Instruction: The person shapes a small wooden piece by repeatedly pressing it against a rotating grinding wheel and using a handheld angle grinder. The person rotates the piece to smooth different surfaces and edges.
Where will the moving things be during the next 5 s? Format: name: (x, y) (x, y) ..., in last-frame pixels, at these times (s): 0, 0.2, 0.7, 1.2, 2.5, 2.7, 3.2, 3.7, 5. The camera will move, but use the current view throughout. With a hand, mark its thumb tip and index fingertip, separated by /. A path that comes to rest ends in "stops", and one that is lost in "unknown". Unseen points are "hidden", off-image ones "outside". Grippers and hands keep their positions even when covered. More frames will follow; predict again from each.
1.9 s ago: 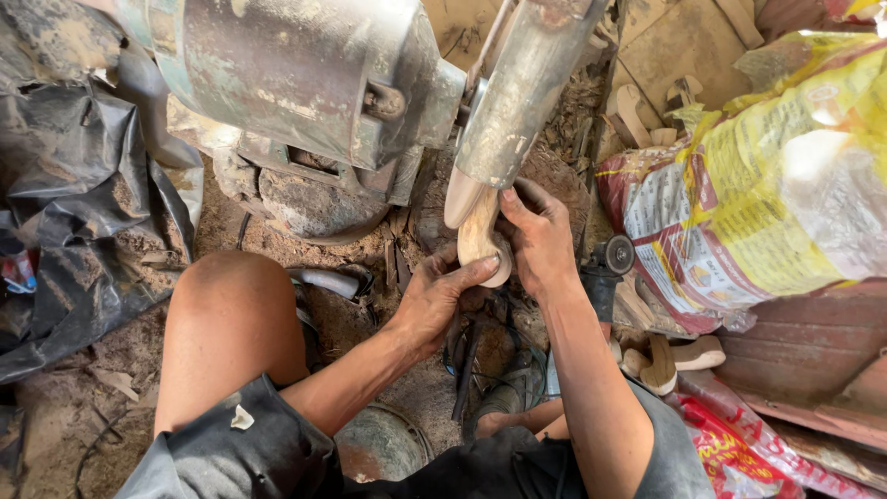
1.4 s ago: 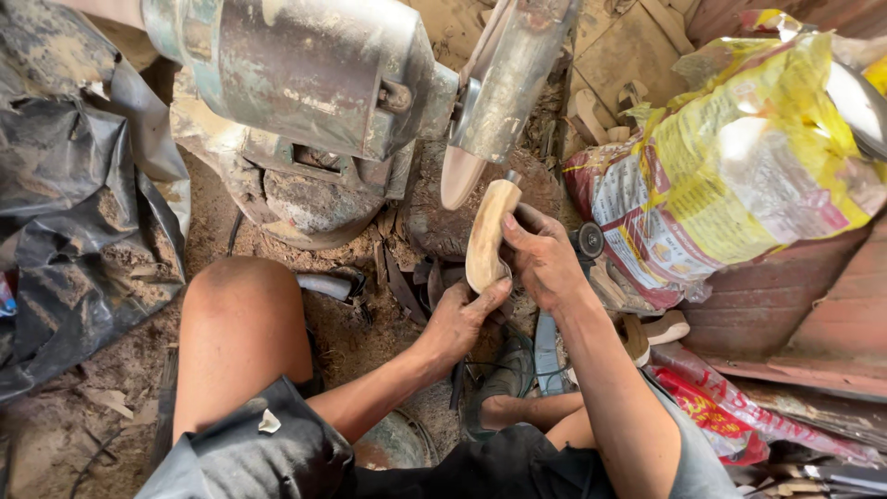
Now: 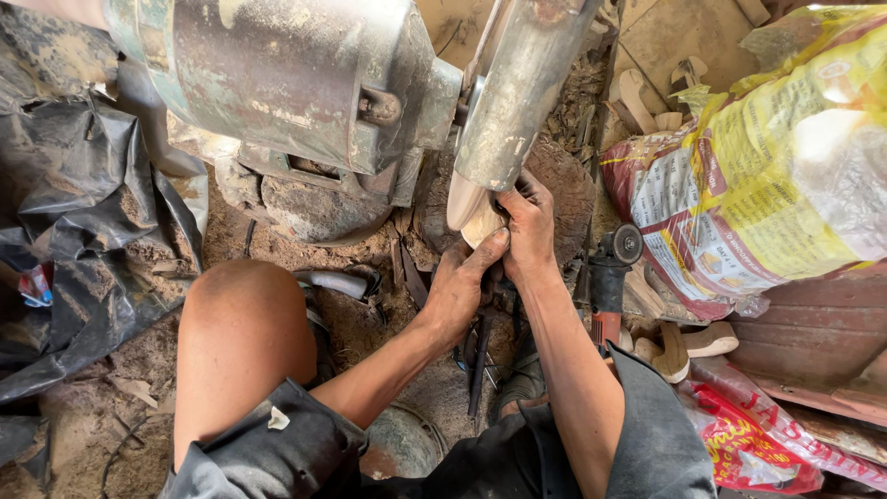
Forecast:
curved wooden handle with metal ferrule: (481, 219) (479, 223) (466, 243) (463, 251) (551, 277) (552, 279) (553, 282) (553, 283) (540, 292)
left hand: (499, 236)/(502, 258) (496, 245)/(496, 270) (490, 281)/(495, 278) (490, 295)/(502, 298) (555, 345)/(537, 290) (556, 347)/(540, 291) (539, 339)/(538, 277) (542, 318)/(522, 272) (523, 316)/(513, 275)
right hand: (501, 179)/(489, 165) (494, 183)/(482, 174) (477, 218)/(462, 208) (475, 232)/(462, 221) (585, 275)/(562, 236) (585, 275)/(563, 236) (584, 294)/(569, 249) (567, 302)/(579, 256) (568, 317)/(574, 277)

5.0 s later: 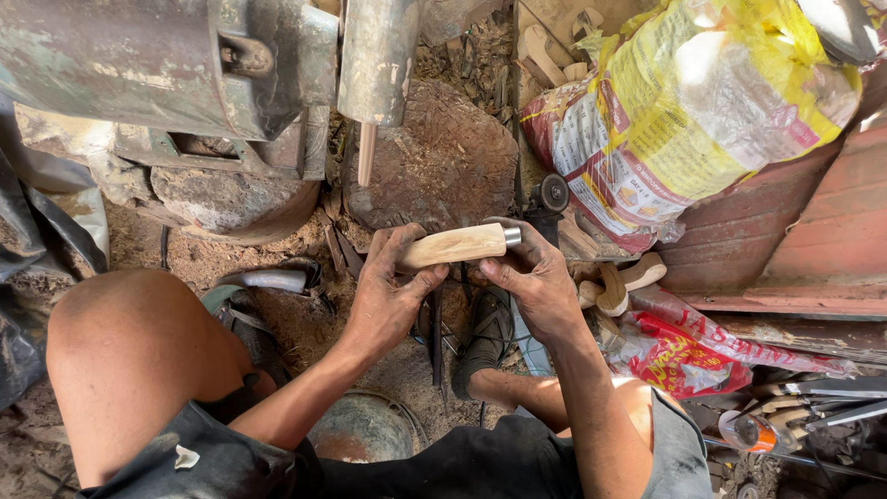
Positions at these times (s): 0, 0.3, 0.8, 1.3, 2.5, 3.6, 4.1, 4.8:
curved wooden handle with metal ferrule: (457, 245) (460, 244) (456, 251) (463, 270) (480, 216) (412, 179) (393, 165) (389, 167)
left hand: (443, 271)/(430, 233) (445, 271)/(430, 233) (431, 247)/(433, 219) (440, 258)/(444, 221) (443, 266)/(445, 246) (418, 228)/(428, 229) (404, 208)/(412, 209) (390, 195)/(401, 204)
right hand: (486, 264)/(489, 225) (500, 262)/(495, 225) (509, 258)/(491, 251) (495, 264)/(476, 262) (501, 225)/(484, 197) (438, 177)/(416, 174) (417, 154)/(396, 155) (404, 144)/(390, 144)

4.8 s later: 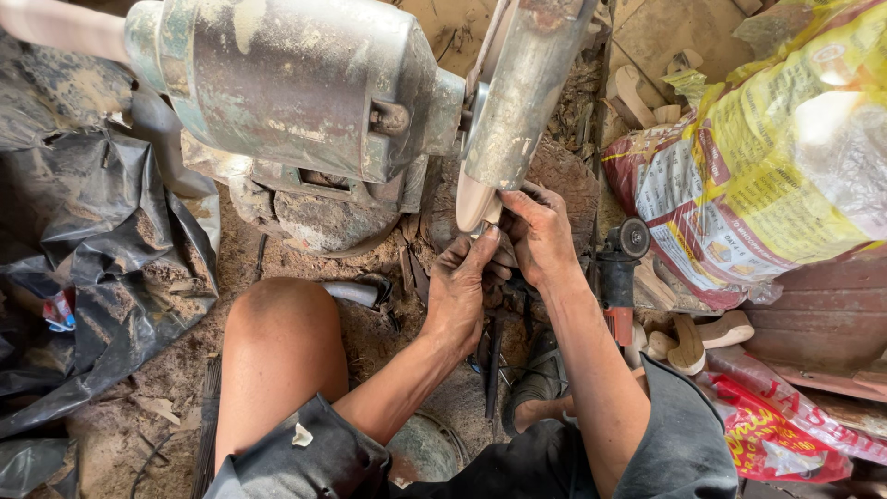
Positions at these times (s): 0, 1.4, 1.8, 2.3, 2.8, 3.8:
curved wooden handle with metal ferrule: (492, 209) (497, 223) (523, 247) (495, 251) (478, 241) (494, 226)
left hand: (492, 237)/(500, 245) (498, 282)/(500, 280) (518, 321)/(519, 304) (506, 324)/(511, 319) (486, 286)/(491, 291) (497, 248)/(495, 252)
right hand: (510, 188)/(493, 186) (514, 227)/(493, 209) (553, 245)/(533, 201) (519, 249)/(510, 193) (502, 215)/(502, 174) (524, 177)/(521, 150)

